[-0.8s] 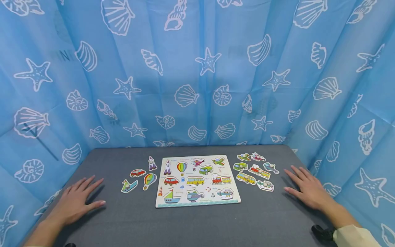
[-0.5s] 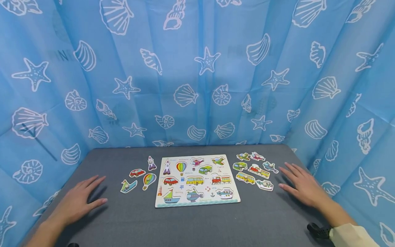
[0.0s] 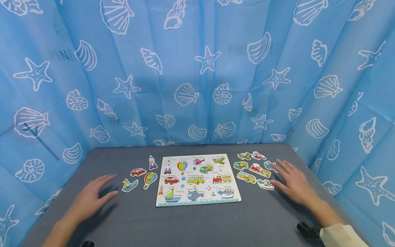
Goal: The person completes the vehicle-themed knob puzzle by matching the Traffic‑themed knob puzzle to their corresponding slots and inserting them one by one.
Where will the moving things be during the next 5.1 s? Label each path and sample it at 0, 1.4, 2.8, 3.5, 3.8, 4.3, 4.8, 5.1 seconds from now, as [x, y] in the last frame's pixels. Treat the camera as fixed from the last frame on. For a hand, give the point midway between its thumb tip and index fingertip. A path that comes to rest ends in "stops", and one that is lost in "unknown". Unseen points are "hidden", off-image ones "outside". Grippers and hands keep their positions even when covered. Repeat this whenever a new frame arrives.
yellow bus puzzle piece: [247, 177] [247, 177] [243, 176] [228, 170] [220, 169] [210, 172] [202, 177] [197, 179]
left hand: [121, 184] [153, 181] [170, 189] stops
right hand: [274, 173] [251, 173] [247, 176] [232, 168] [224, 168] [213, 172] [205, 176] [201, 178]

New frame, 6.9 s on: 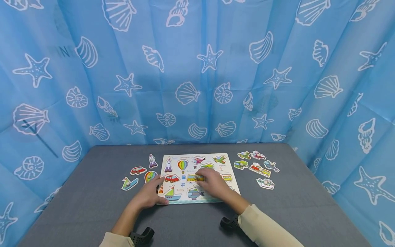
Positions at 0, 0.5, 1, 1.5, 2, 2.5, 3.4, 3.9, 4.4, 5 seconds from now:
green truck puzzle piece: [241, 165] [241, 165] [241, 165] [241, 165] [240, 165] [239, 163] [223, 160] [215, 162] [210, 166] [206, 168]
right hand: [200, 179] [214, 171] [228, 164] [239, 163] [244, 164] [244, 163] [229, 160] [220, 163] [214, 166] [209, 168]

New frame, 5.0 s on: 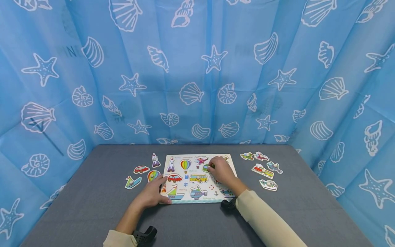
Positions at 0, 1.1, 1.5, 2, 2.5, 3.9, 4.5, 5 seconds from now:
right hand: [212, 168] [218, 160] [226, 156] [238, 153] [248, 154] [249, 160] stops

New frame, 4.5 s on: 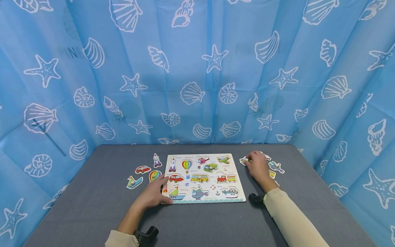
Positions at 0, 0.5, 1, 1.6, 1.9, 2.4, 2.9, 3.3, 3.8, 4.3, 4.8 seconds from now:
green airplane puzzle piece: [246, 161] [243, 162] [236, 166] [226, 172] [225, 173] [223, 175] [222, 175] [220, 167] [221, 160] stops
right hand: [250, 160] [247, 161] [240, 165] [230, 172] [229, 173] [228, 175] [226, 175] [224, 168] [225, 160] stops

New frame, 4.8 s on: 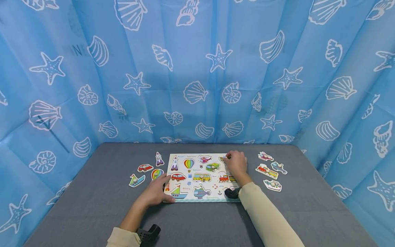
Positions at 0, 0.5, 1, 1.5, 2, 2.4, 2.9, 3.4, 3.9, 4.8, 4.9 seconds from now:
red and yellow train puzzle piece: [267, 172] [267, 172] [267, 172] [267, 172] [267, 172] [266, 171] [265, 171] [265, 170] [258, 167] [241, 172] [239, 173]
right hand: [229, 158] [229, 159] [234, 160] [248, 167] [264, 171] [271, 170] [271, 172] [270, 171] [263, 168] [243, 171] [241, 172]

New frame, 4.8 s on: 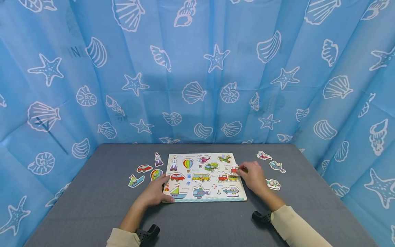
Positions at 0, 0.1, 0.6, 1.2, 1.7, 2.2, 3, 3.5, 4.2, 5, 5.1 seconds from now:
red and yellow train puzzle piece: [240, 172] [238, 173] [230, 176] stops
right hand: [241, 171] [240, 172] [233, 176] [229, 178] [228, 176] [236, 174] [257, 178] [269, 180] [274, 184] stops

